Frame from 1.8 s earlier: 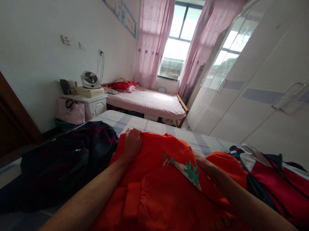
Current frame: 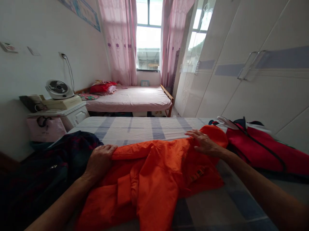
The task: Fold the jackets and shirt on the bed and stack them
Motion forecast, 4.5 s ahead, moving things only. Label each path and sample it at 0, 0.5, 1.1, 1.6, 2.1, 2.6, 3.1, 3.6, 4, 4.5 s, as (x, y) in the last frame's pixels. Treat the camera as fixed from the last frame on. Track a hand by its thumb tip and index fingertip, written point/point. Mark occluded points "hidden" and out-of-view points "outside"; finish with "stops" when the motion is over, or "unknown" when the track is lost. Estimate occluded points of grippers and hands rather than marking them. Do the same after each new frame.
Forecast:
orange jacket: (154, 175) (157, 173) (160, 174) (161, 172) (159, 177) (160, 170) (159, 173) (156, 171) (157, 168) (160, 171)
left hand: (110, 154)/(117, 147) (105, 162)/(115, 155) (102, 165)/(113, 160) (118, 167)/(118, 155) outside/(206, 223) (139, 157)/(147, 153) (145, 199)/(148, 192) (142, 173)/(139, 158) (154, 168)/(152, 152) (169, 176)/(167, 161)
right hand: (195, 145)/(186, 136) (185, 139)/(181, 137) (188, 139)/(184, 138) (177, 154)/(174, 147) (184, 149)/(176, 148) (191, 143)/(180, 146) (182, 150)/(178, 139) (170, 161)/(164, 150) (213, 137)/(224, 133) (216, 160)/(214, 159)

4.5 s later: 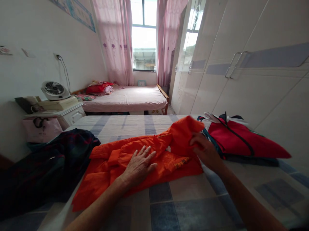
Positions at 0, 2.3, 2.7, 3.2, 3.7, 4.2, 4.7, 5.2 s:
orange jacket: (147, 159) (139, 172) (145, 167) (147, 159) (145, 161) (144, 161) (142, 161) (146, 160)
left hand: (155, 164)/(155, 152) (129, 214)/(134, 209) (127, 172)/(128, 168) (123, 144)/(123, 140) (123, 159)/(125, 152) (116, 192)/(121, 188) (112, 194)/(111, 196) (120, 180)/(123, 163)
right hand: (194, 148)/(192, 147) (133, 146)/(131, 151) (159, 140)/(163, 145) (171, 146)/(171, 143) (153, 145)/(152, 138) stops

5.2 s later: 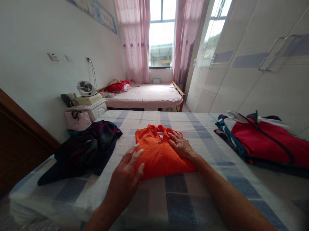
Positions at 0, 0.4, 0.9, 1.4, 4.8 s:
orange jacket: (162, 153) (164, 153) (162, 151) (174, 155) (278, 126)
left hand: (142, 165)/(144, 151) (155, 159)/(153, 145) (150, 155)/(150, 144) (145, 146)/(143, 144) unknown
right hand: (169, 140)/(168, 133) (175, 137)/(177, 129) (178, 143)/(175, 145) (189, 150)/(180, 145) (237, 122)/(246, 114)

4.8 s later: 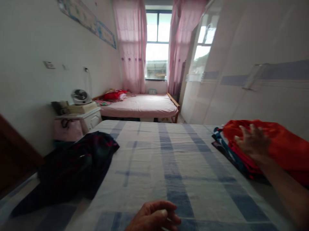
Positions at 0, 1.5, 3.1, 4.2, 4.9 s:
dark plaid button shirt: (72, 170) (159, 177) (149, 194) (184, 138) (160, 180)
right hand: (233, 136)/(239, 128) (199, 163)/(194, 153) outside/(184, 227) (245, 139)/(249, 119) (237, 176)/(235, 165)

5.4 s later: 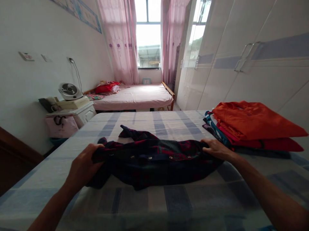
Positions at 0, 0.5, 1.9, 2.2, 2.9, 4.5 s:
dark plaid button shirt: (152, 160) (149, 128) (151, 157) (152, 155) (152, 157) (149, 152)
left hand: (103, 158)/(103, 150) (108, 111)/(105, 103) (105, 137)/(102, 135) (103, 144)/(104, 140) (114, 127)/(112, 130) (93, 125)/(94, 120)
right hand: (203, 146)/(200, 143) (204, 109)/(206, 103) (200, 128)/(200, 125) (200, 130)/(201, 128) unknown

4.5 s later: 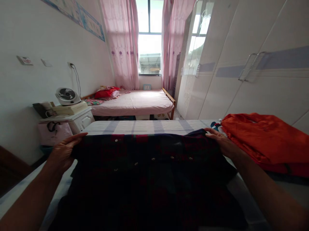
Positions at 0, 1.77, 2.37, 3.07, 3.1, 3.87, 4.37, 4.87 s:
dark plaid button shirt: (150, 176) (159, 156) (157, 154) (158, 154) (159, 155) (153, 153) (154, 165) (160, 168)
left hand: (84, 140)/(86, 133) (89, 180)/(95, 172) (90, 163)/(92, 154) (95, 164)/(92, 159) (95, 164)/(92, 160) unknown
right hand: (205, 135)/(200, 128) (234, 173)/(227, 161) (227, 177)/(222, 167) (174, 166)/(168, 159) (174, 169)/(168, 160) (227, 170)/(216, 161) (225, 181)/(213, 167) (185, 175)/(176, 168)

